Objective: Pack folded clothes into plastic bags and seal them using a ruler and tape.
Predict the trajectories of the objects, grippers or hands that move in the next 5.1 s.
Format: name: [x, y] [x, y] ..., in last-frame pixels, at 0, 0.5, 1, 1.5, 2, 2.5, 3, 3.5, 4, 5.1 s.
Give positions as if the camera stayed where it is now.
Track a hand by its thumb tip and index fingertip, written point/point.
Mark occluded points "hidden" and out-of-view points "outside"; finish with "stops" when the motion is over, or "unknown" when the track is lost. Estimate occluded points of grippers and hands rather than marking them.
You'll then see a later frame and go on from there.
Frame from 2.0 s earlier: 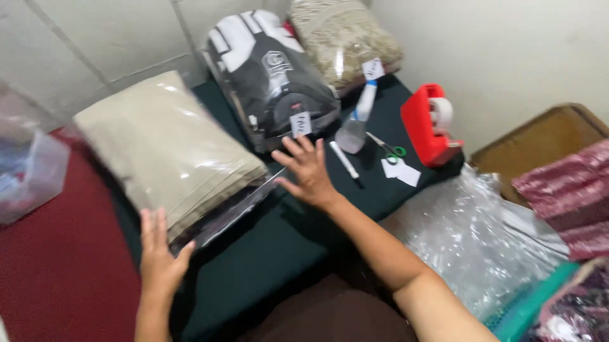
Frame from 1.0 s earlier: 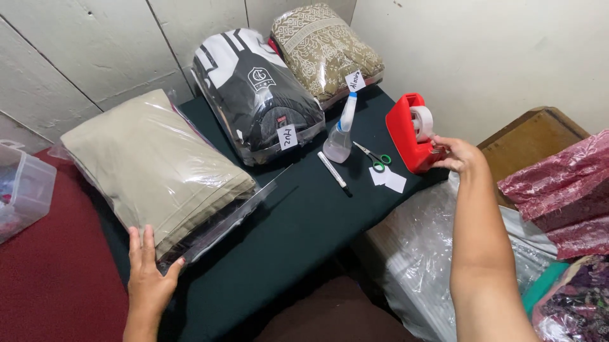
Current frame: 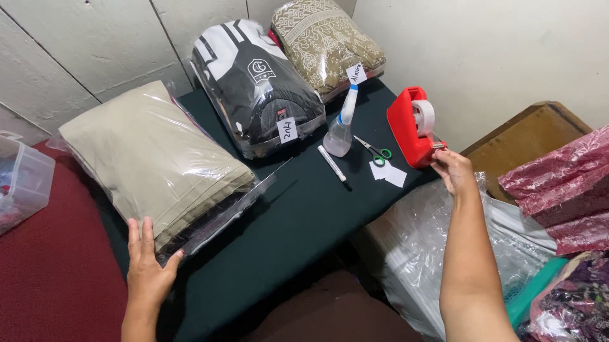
clear plastic bag of folded clothes with beige top: [157, 168] [157, 167] [151, 165] [150, 168] [145, 168] [144, 169] [145, 169] [148, 168] stops
piece of clear tape: [440, 150] [396, 166] [209, 234] [200, 236] [191, 237] [188, 238] [187, 237] hidden hidden hidden
right hand: [439, 152]/[438, 152] [397, 167]/[396, 167] [207, 236]/[208, 225] [197, 232]/[205, 228] [187, 233]/[198, 229] [187, 234]/[200, 233] [186, 234]/[201, 232] [194, 238]/[206, 220] [188, 240]/[175, 204] [187, 239]/[167, 210]

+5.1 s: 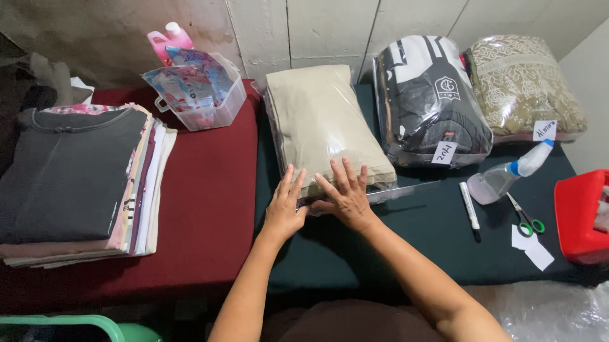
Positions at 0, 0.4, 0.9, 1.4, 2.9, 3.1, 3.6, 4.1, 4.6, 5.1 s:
clear plastic bag of folded clothes with beige top: [324, 131] [326, 133] [326, 133] [323, 135] [321, 139] [319, 138] [313, 136] [315, 143] stops
clear plastic ruler: [381, 195] [381, 196] [384, 195] [371, 198] [340, 212] [335, 213] [338, 214] [366, 225] [470, 242] [443, 230]
left hand: [305, 208]/[305, 170] [308, 209]/[304, 170] [309, 210]/[304, 170] [301, 219]/[282, 174] [251, 211]/[246, 197] [243, 207]/[247, 195] [240, 198]/[244, 193] [237, 198]/[241, 194] [235, 198]/[239, 194] [239, 202]/[244, 191]
right hand: [315, 205]/[319, 174] [321, 203]/[327, 170] [330, 210]/[335, 182] [409, 198]/[410, 188] [385, 214]/[388, 214] [383, 216]/[388, 216] [385, 222]/[387, 220] [421, 241]/[420, 239] [525, 276]/[523, 273] [396, 236]/[396, 219]

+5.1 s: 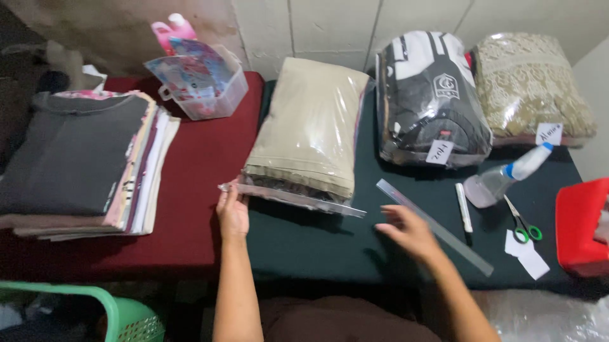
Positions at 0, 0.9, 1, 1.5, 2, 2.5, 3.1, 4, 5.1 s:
clear plastic bag of folded clothes with beige top: [309, 131] [305, 140] [305, 142] [308, 154] [305, 161] [313, 156] [317, 154] [310, 153] [313, 158]
clear plastic ruler: [435, 228] [435, 228] [435, 228] [435, 228] [435, 228] [426, 220] [422, 185] [380, 208] [352, 201]
left hand: [230, 185]/[236, 175] [230, 195]/[235, 191] [230, 199]/[234, 195] [199, 220]/[184, 210] [416, 242]/[407, 198] [358, 242]/[359, 228] [372, 233]/[375, 205] [361, 233]/[358, 232] [369, 237]/[365, 231]
right hand: [380, 228]/[384, 211] [349, 223]/[359, 226] [350, 226]/[360, 230] [364, 238]/[363, 239] [364, 241]/[360, 235] [424, 234]/[426, 221] [408, 211]/[407, 206] [374, 233]/[372, 224] [362, 239]/[360, 237]

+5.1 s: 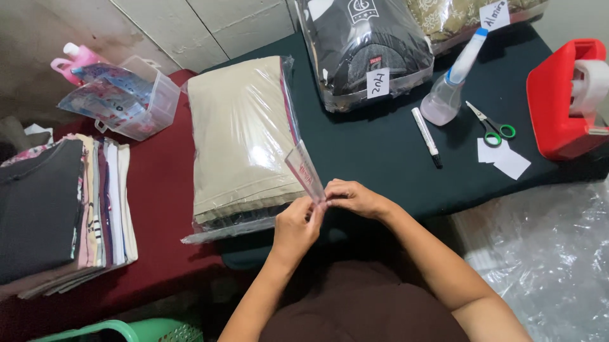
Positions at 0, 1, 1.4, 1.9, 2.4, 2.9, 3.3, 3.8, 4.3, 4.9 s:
clear plastic ruler: [306, 173] [309, 174] [308, 173] [319, 175] [309, 192] [315, 173] [319, 155] [315, 150] [313, 146] [301, 171]
left hand: [323, 207]/[317, 203] [322, 202]/[318, 194] [322, 203]/[315, 194] [326, 205]/[314, 201] [308, 207]/[310, 200] [313, 201]/[313, 196] [314, 196]/[309, 195] [311, 194]/[311, 181] [306, 191]/[307, 178] [308, 203]/[307, 194]
right hand: [328, 206]/[327, 205] [327, 209]/[324, 202] [321, 217]/[320, 202] [322, 214]/[320, 205] [320, 213]/[317, 203] [323, 209]/[318, 199] [322, 205]/[319, 200] [319, 203]/[318, 200] [325, 204]/[319, 199] [318, 213]/[321, 207]

